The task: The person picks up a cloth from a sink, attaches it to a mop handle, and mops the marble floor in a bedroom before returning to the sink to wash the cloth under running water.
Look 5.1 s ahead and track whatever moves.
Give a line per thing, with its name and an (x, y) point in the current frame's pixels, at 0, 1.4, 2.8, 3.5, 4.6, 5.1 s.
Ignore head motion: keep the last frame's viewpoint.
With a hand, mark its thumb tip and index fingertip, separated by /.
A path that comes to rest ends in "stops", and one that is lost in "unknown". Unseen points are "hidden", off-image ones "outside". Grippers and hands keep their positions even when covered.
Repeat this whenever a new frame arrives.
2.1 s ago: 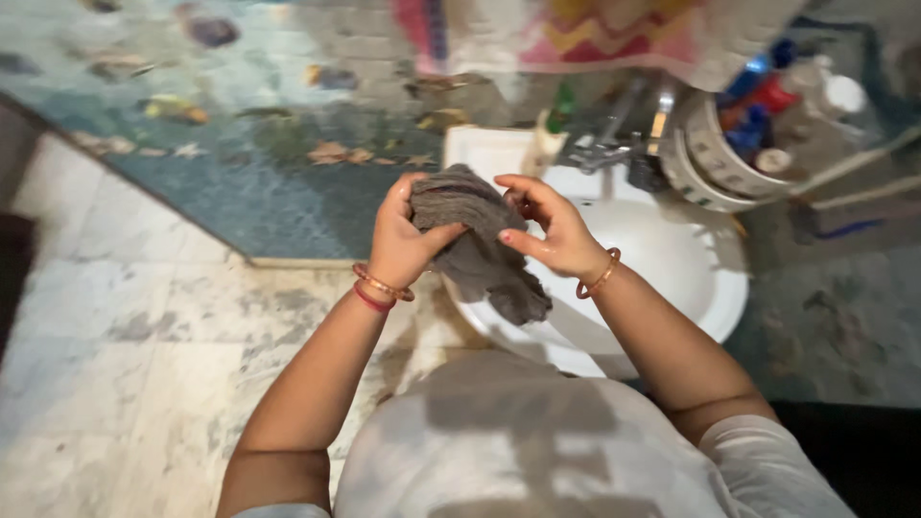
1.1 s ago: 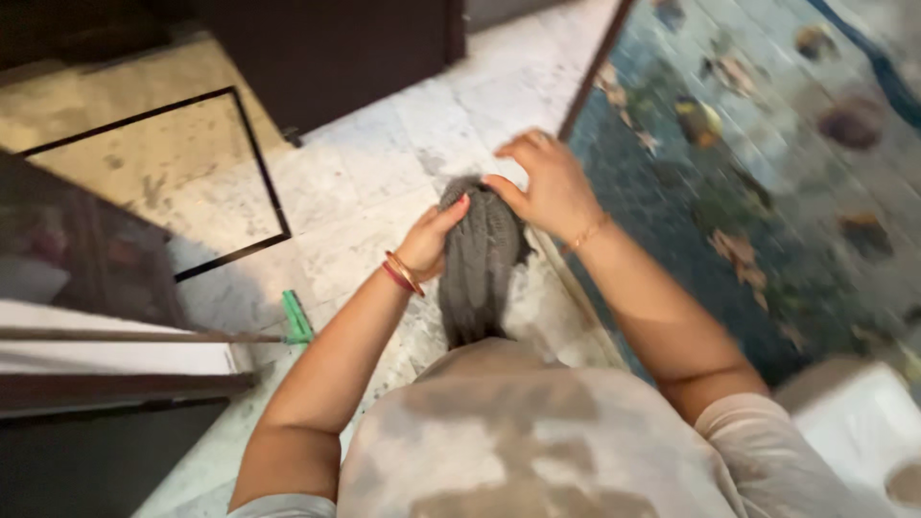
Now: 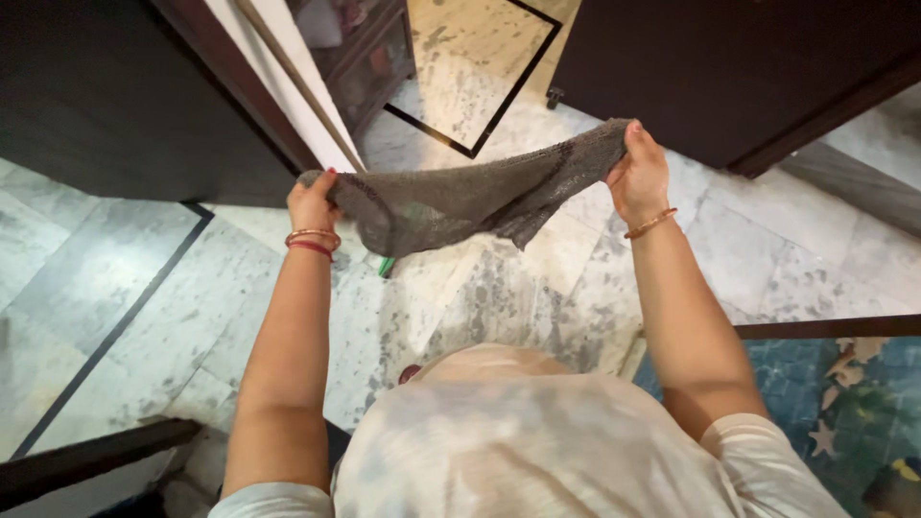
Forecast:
grey-brown floor cloth: (468, 201) (341, 319) (250, 356) (277, 361) (278, 277) (273, 236)
left hand: (332, 172)/(330, 173) (178, 328)/(170, 301) (3, 386)/(5, 382) (51, 347)/(43, 345) (222, 372)/(228, 373) (207, 285)/(227, 288)
right hand: (636, 122)/(611, 124) (492, 180)/(485, 171) (409, 234)/(412, 228) (387, 292)/(383, 263) (336, 158)/(337, 147) (327, 130)/(327, 125)

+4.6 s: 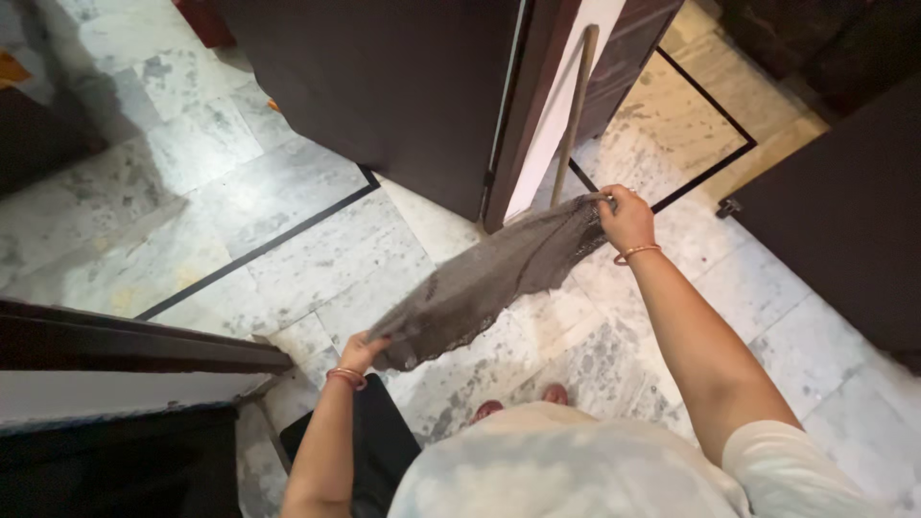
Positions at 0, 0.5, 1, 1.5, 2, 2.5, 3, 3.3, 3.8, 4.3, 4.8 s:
grey-brown floor cloth: (486, 282) (492, 243) (483, 268) (480, 261) (441, 303) (369, 325) (371, 292) (361, 290) (347, 245) (384, 223) (368, 231)
green squeegee mop with wooden handle: (567, 151) (567, 151) (552, 161) (564, 186) (557, 231) (539, 214) (548, 194) (551, 208) (545, 220) (526, 247) (535, 223)
left hand: (391, 341)/(389, 343) (425, 263)/(433, 271) (472, 224)/(482, 240) (445, 243)/(456, 256) (400, 276)/(394, 295) (344, 288)/(332, 310) (321, 266)/(292, 289) (325, 242)/(300, 255) (333, 181)/(299, 195) (353, 256)/(349, 237) (310, 306)/(297, 318)
right hand: (601, 204)/(603, 194) (576, 171)/(575, 166) (554, 146)/(555, 146) (575, 178)/(569, 173) (575, 220)/(575, 221) (572, 217)/(570, 203) (576, 188)/(566, 175) (580, 203)/(569, 189) (569, 217)/(557, 203) (554, 248)/(552, 240) (553, 221)/(548, 213)

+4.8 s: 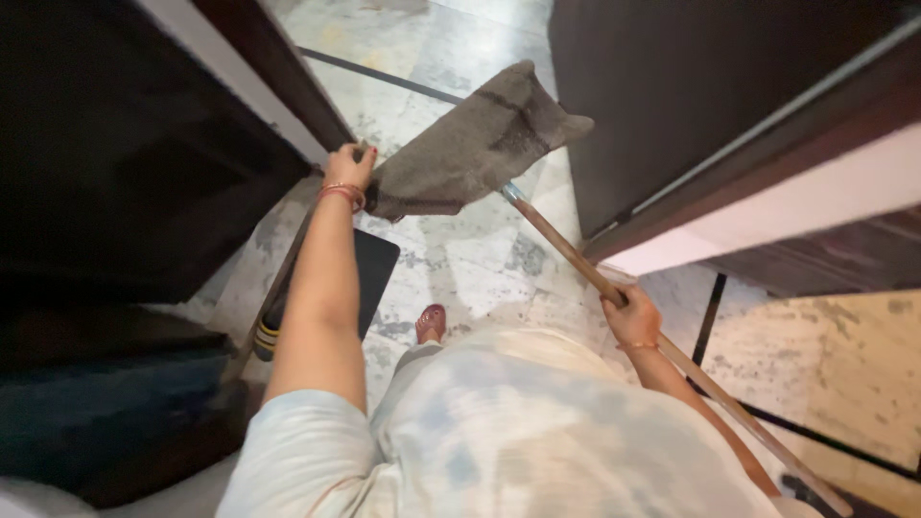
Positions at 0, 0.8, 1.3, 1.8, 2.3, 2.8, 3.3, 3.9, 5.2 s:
grey-brown floor cloth: (472, 147) (392, 140) (393, 101) (413, 94) (433, 75) outside outside outside outside
green squeegee mop with wooden handle: (604, 288) (535, 235) (504, 226) (531, 269) (497, 212) (480, 128) (469, 44) outside outside
left hand: (376, 151)/(363, 149) (306, 117)/(303, 126) (356, 31)/(354, 26) outside (421, 13)/outside (389, 81)/(392, 68) (472, 57)/(489, 45) outside outside
right hand: (603, 299)/(610, 289) (539, 255)/(551, 242) (504, 235)/(515, 223) (495, 250)/(502, 237) (489, 225)/(502, 219) (483, 153)/(490, 135) (488, 84)/(497, 69) outside outside

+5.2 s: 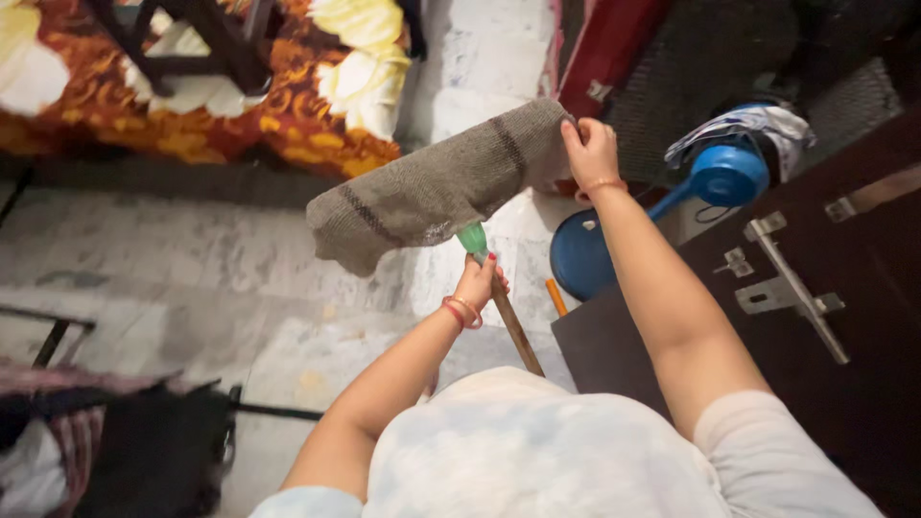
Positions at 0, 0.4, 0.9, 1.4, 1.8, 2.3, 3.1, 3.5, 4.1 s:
grey-brown floor cloth: (439, 184) (449, 153) (446, 117) (445, 58) (460, 83) (465, 190) (483, 104) (476, 46) outside
green squeegee mop with wooden handle: (512, 325) (499, 293) (500, 267) (509, 247) (496, 235) (492, 267) (488, 150) (488, 85) (473, 38)
left hand: (493, 256)/(490, 255) (495, 233)/(492, 234) (492, 182)/(488, 187) (493, 130)/(490, 127) (503, 223)/(503, 225) (458, 247)/(460, 241) (500, 172)/(497, 181) (504, 120)/(495, 126) (461, 58)/(453, 62)
right hand: (565, 128)/(578, 129) (578, 46)/(586, 48) (502, 291)/(508, 274) (534, 383)/(543, 388) (507, 345)/(518, 355) (501, 333)/(504, 341) (483, 159)/(481, 161) (497, 107)/(492, 124) (472, 69)/(470, 73)

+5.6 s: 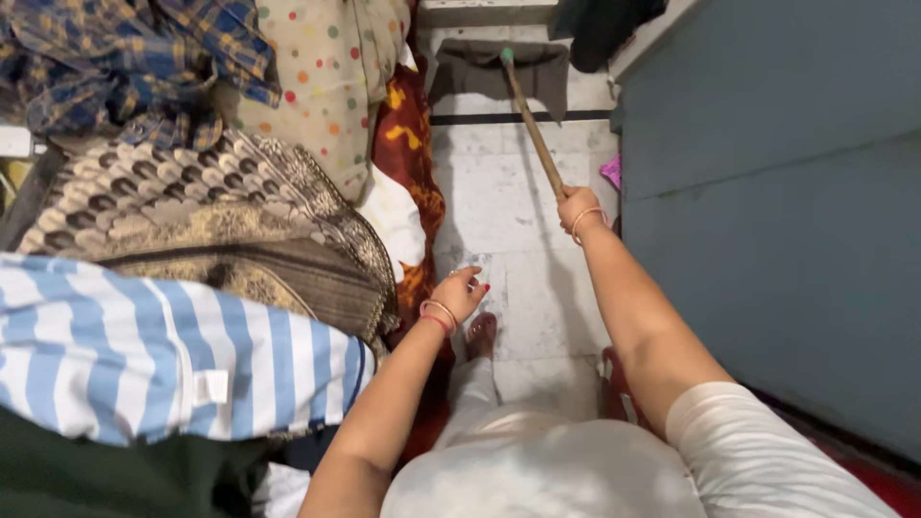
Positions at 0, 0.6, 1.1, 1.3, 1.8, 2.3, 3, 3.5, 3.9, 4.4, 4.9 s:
grey-brown floor cloth: (498, 72) (495, 72) (497, 165) (477, 126) (486, 210) (515, 368) (569, 337) (551, 193) (546, 125) (562, 225) (573, 414)
green squeegee mop with wooden handle: (537, 137) (533, 165) (543, 232) (507, 204) (523, 295) (593, 449) (609, 402) (598, 255) (580, 177) (603, 297) (623, 470)
left hand: (485, 289)/(478, 271) (511, 280)/(507, 260) (509, 277)/(502, 256) (489, 295)/(482, 275) (474, 351)/(464, 333) (558, 466)/(550, 446) (539, 445)/(533, 424) (512, 361)/(506, 342) (470, 369)/(464, 354) (512, 395)/(502, 378) (552, 494)/(545, 469)
right hand: (559, 198)/(556, 191) (562, 239)/(557, 230) (615, 296)/(609, 280) (566, 271)/(560, 257) (580, 369)/(570, 348) outside (643, 493)/(643, 475) (631, 342)/(638, 334) (609, 248)/(610, 242) (633, 377)/(632, 361) outside/(657, 516)

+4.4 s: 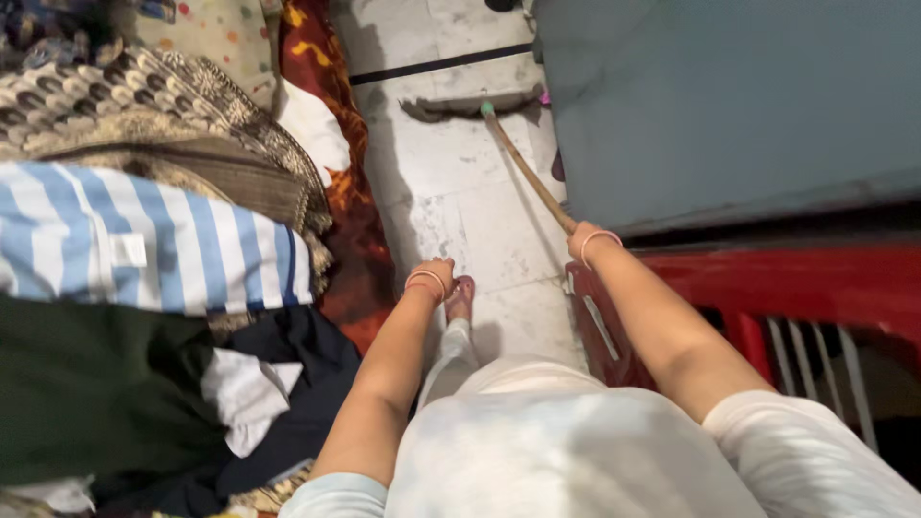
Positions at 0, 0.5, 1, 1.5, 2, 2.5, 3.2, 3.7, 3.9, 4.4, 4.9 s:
grey-brown floor cloth: (475, 107) (508, 268) (497, 257) (505, 303) (528, 405) (515, 381) (542, 473) outside outside outside (498, 488)
green squeegee mop with wooden handle: (528, 173) (567, 317) (551, 294) (561, 351) (586, 452) (568, 421) outside outside outside outside outside
left hand: (459, 281)/(449, 269) (512, 366)/(503, 346) (490, 398)/(481, 378) (491, 426)/(480, 404) outside outside outside outside outside outside outside
right hand: (569, 241)/(568, 230) (622, 379)/(609, 358) (598, 352)/(601, 344) (625, 425)/(597, 394) outside/(627, 512) (615, 480)/(610, 464) outside outside outside outside outside

